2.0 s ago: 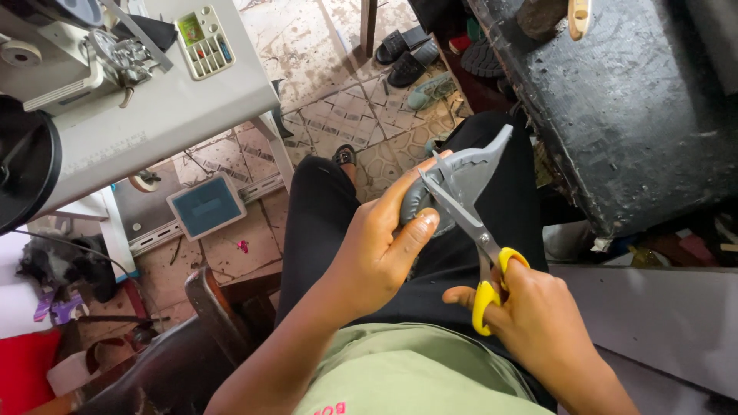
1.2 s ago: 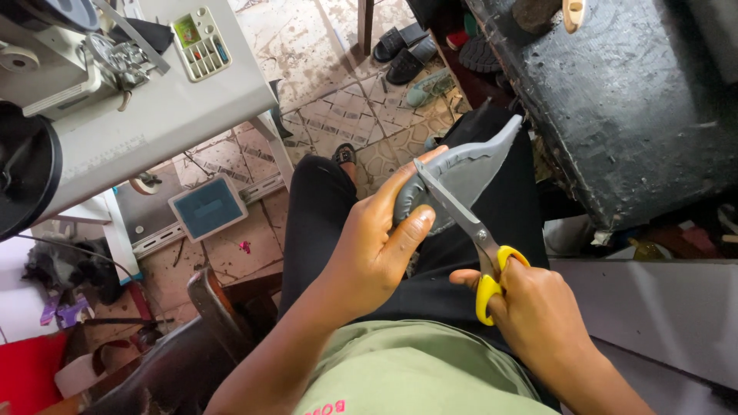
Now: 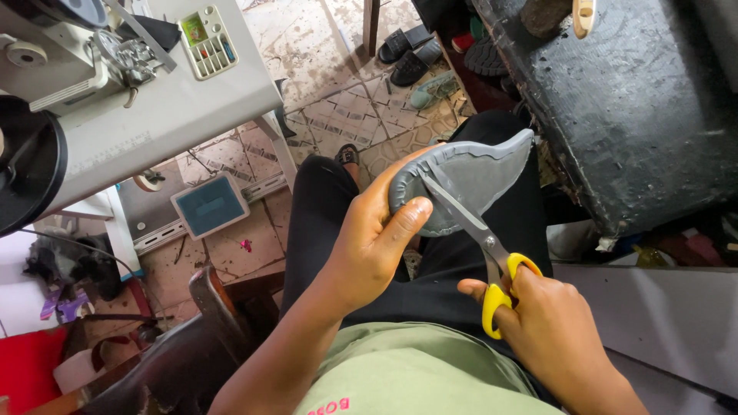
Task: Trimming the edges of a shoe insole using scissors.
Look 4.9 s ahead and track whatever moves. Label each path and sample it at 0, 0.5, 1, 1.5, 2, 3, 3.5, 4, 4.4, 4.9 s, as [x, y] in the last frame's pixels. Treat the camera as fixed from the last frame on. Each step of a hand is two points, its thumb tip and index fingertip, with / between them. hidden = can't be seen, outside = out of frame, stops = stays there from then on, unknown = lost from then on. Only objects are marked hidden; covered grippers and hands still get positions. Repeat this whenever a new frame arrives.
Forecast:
gray shoe insole: [461, 181] [458, 181] [457, 177] [457, 176] [467, 184] [471, 192] [462, 194] [457, 189] [464, 184] [474, 194]
yellow-handled scissors: [489, 241] [490, 240] [497, 241] [509, 243] [499, 245] [502, 242] [504, 236] [510, 243] [509, 241] [515, 234]
left hand: [426, 202]/[440, 155] [428, 206]/[439, 156] [428, 203]/[439, 156] [435, 210]/[446, 152] [438, 208]/[451, 154] [441, 214]/[456, 160] [437, 213]/[452, 163] [443, 218]/[457, 158] [446, 216]/[461, 156] [449, 213]/[464, 158]
right hand: [488, 294]/[514, 300] [498, 294]/[516, 301] [490, 300]/[516, 295] [517, 296]/[539, 295] [504, 298]/[515, 298] [512, 295]/[528, 296] [511, 282]/[531, 282] [515, 294]/[537, 283] [527, 297]/[531, 283] [516, 290]/[523, 294]

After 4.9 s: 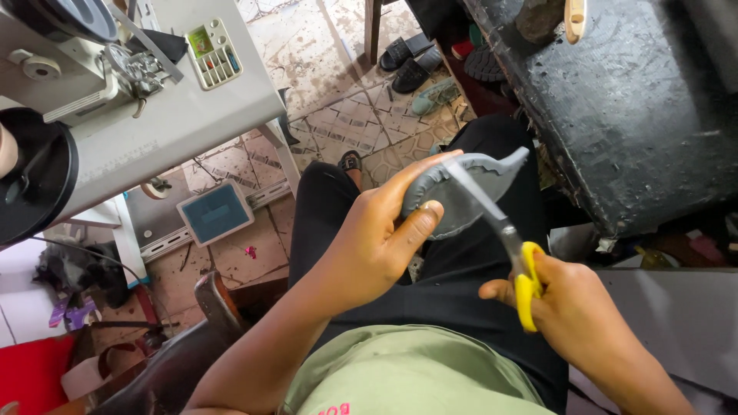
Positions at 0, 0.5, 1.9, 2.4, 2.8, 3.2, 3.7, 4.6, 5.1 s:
gray shoe insole: [461, 191] [449, 192] [374, 233] [427, 199] [434, 201] [438, 201] [448, 207] [444, 203] [444, 201]
yellow-handled scissors: [507, 232] [516, 223] [489, 225] [525, 218] [493, 216] [494, 219] [499, 221] [502, 228] [501, 230]
left hand: [438, 209]/[452, 157] [424, 194]/[434, 160] [367, 136]/[395, 150] [423, 149]/[420, 147] [434, 155]/[422, 141] [439, 157]/[427, 138] [452, 170]/[441, 151] [442, 162]/[430, 143] [442, 163]/[430, 141]
right hand: [508, 287]/[516, 290] [482, 280]/[505, 284] [471, 288]/[475, 281] [506, 291]/[500, 269] [486, 281]/[496, 280] [490, 287]/[511, 297] [491, 288]/[513, 292] [492, 295]/[498, 280] [503, 299]/[518, 302]

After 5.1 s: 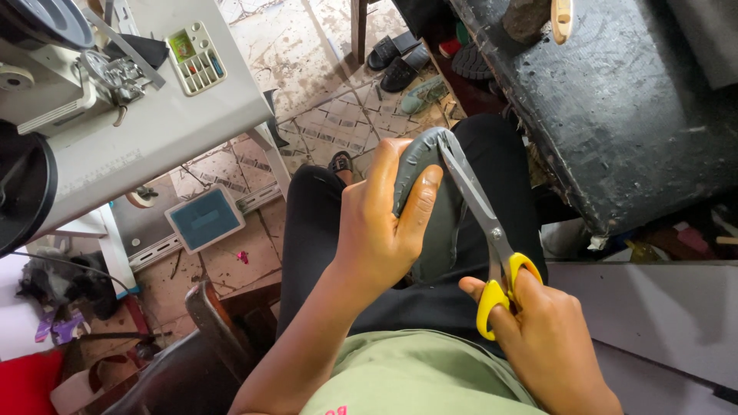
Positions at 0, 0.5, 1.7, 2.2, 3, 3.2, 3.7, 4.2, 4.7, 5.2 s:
yellow-handled scissors: [496, 233] [504, 231] [502, 227] [499, 229] [508, 229] [508, 227] [512, 231] [494, 238] [497, 239] [502, 229]
left hand: [434, 170]/[423, 148] [440, 180]/[431, 156] [439, 174]/[428, 154] [436, 176]/[426, 154] [444, 182]/[433, 161] [442, 181]/[432, 162] [441, 179]/[431, 159] [440, 178]/[429, 158] [440, 190]/[437, 156] [438, 186]/[435, 152]
right hand: [500, 302]/[514, 305] [501, 293]/[526, 301] [505, 290]/[518, 287] [502, 286]/[514, 288] [508, 294]/[522, 291] [511, 291]/[528, 298] [497, 286]/[518, 278] [493, 298]/[511, 295] [496, 302]/[514, 302] [509, 289]/[517, 285]

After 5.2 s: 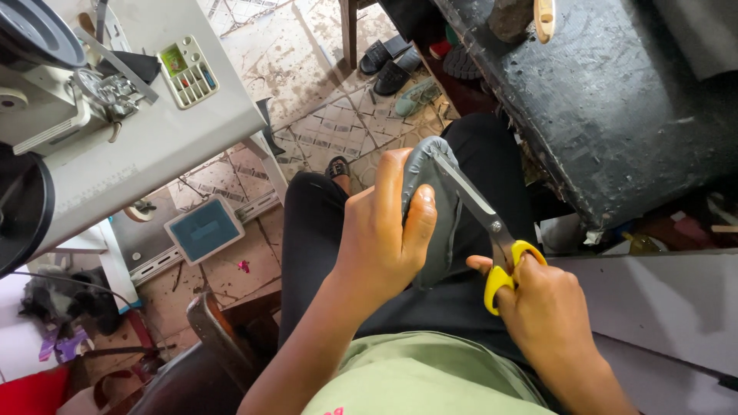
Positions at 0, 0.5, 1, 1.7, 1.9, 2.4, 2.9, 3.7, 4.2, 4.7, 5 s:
right hand: [505, 287]/[513, 283] [504, 288]/[518, 284] [509, 280]/[513, 276] [505, 285]/[521, 273] [502, 285]/[520, 276] [518, 288]/[533, 288] [474, 285]/[514, 287] [509, 292]/[526, 286] [512, 291]/[518, 284] [516, 275]/[535, 279] [493, 282]/[519, 279]

